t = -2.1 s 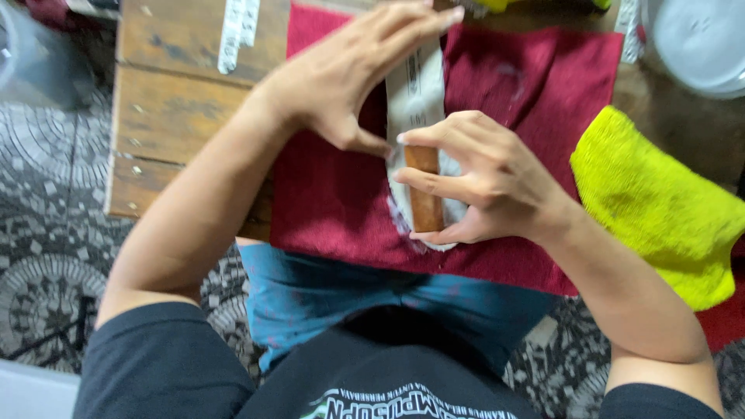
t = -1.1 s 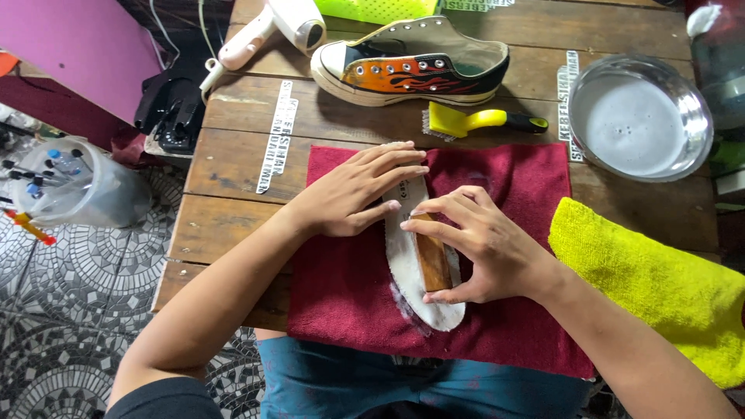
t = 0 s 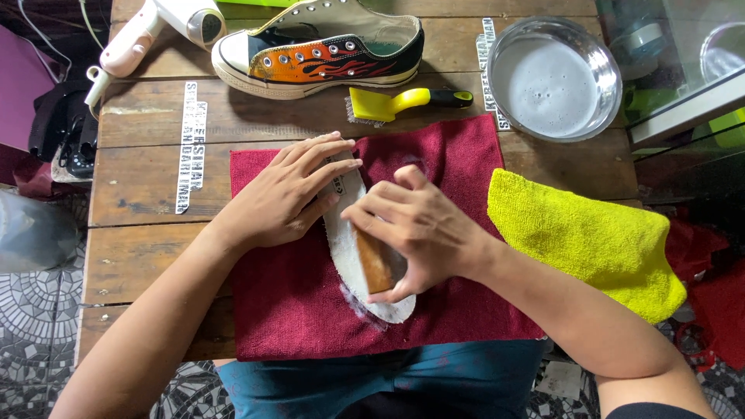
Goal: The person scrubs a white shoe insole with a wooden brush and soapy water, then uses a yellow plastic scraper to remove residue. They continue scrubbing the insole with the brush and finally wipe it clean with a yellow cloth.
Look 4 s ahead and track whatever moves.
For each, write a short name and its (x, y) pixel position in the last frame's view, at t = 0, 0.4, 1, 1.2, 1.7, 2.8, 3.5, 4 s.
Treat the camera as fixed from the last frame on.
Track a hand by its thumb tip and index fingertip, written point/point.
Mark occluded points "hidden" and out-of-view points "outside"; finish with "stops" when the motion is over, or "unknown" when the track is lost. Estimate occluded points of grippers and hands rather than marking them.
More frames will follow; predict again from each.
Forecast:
wooden scrub brush: (375, 258) (369, 275) (369, 266) (387, 278) (383, 247) (369, 249) (384, 268) (375, 265)
right hand: (364, 305)/(348, 215) (359, 323)/(338, 239) (361, 315)/(342, 225) (383, 325)/(357, 241) (370, 294)/(359, 205) (364, 299)/(349, 208) (383, 317)/(358, 231) (375, 316)/(347, 231)

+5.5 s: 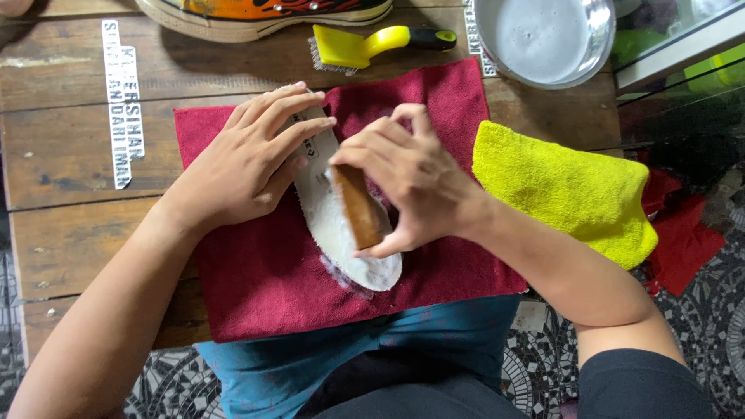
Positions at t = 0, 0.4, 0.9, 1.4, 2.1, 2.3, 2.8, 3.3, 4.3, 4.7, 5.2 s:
wooden scrub brush: (359, 207) (348, 210) (370, 218) (382, 241) (362, 217) (369, 259) (341, 249) (343, 223) (359, 262) (370, 260) (369, 270)
right hand: (350, 259)/(337, 162) (339, 264)/(327, 167) (361, 270)/(347, 178) (388, 287)/(351, 205) (351, 267)/(334, 175) (376, 308)/(334, 224) (347, 296)/(307, 209) (342, 276)/(312, 182) (367, 316)/(322, 230) (372, 313)/(333, 229) (372, 320)/(335, 244)

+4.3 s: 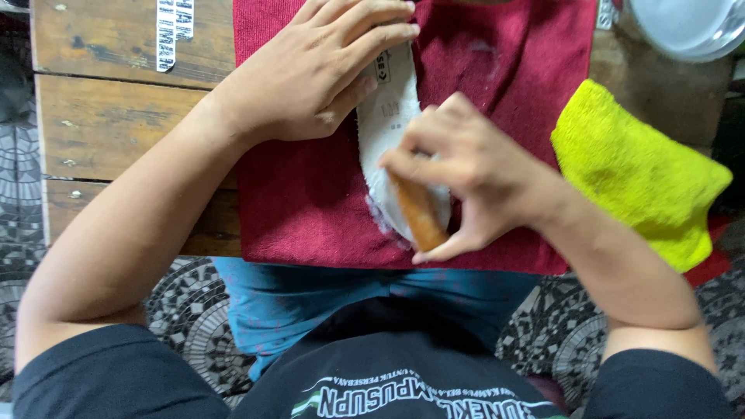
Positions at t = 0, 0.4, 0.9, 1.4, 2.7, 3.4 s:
wooden scrub brush: (417, 209) (430, 210) (427, 220) (414, 207) (389, 202) (419, 227)
right hand: (411, 266)/(386, 166) (419, 265)/(398, 167) (420, 272)/(395, 184) (411, 267)/(387, 160) (375, 258)/(364, 154) (405, 280)/(393, 184)

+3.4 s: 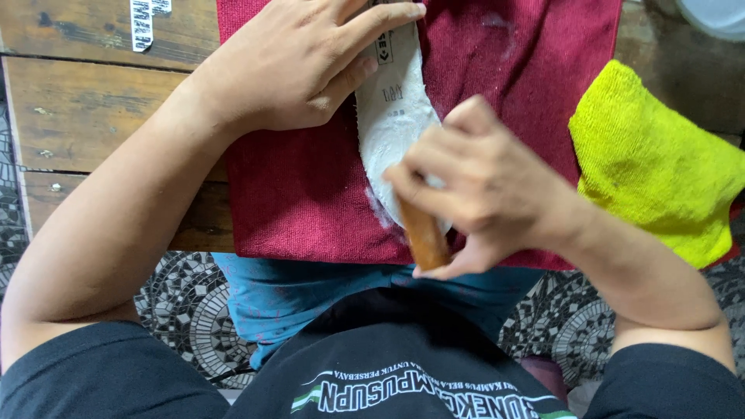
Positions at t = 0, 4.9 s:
wooden scrub brush: (423, 225) (418, 152)
right hand: (407, 282)/(396, 177) (384, 217)/(413, 89)

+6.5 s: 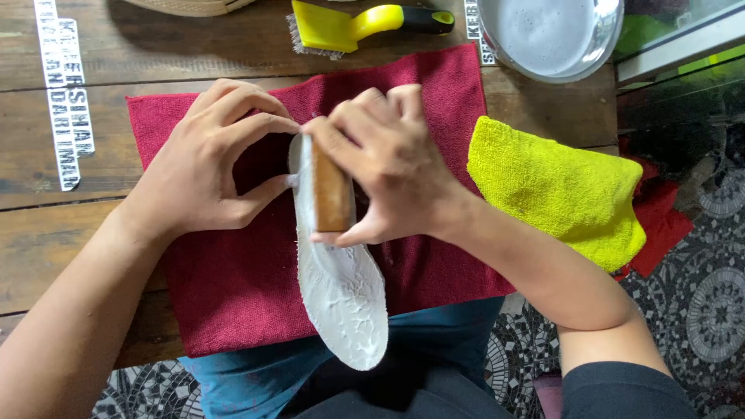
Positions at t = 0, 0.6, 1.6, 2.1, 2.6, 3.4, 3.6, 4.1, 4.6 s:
wooden scrub brush: (329, 184) (335, 234) (309, 207) (308, 177) (318, 166) (314, 177) (333, 223) (323, 248) (314, 241)
right hand: (305, 250)/(307, 137) (313, 289)/(307, 181) (301, 272)/(281, 158) (294, 254)/(287, 132) (296, 242)/(305, 122) (290, 247)/(293, 131) (312, 283)/(318, 169) (311, 309)/(297, 197) (304, 300)/(285, 193)

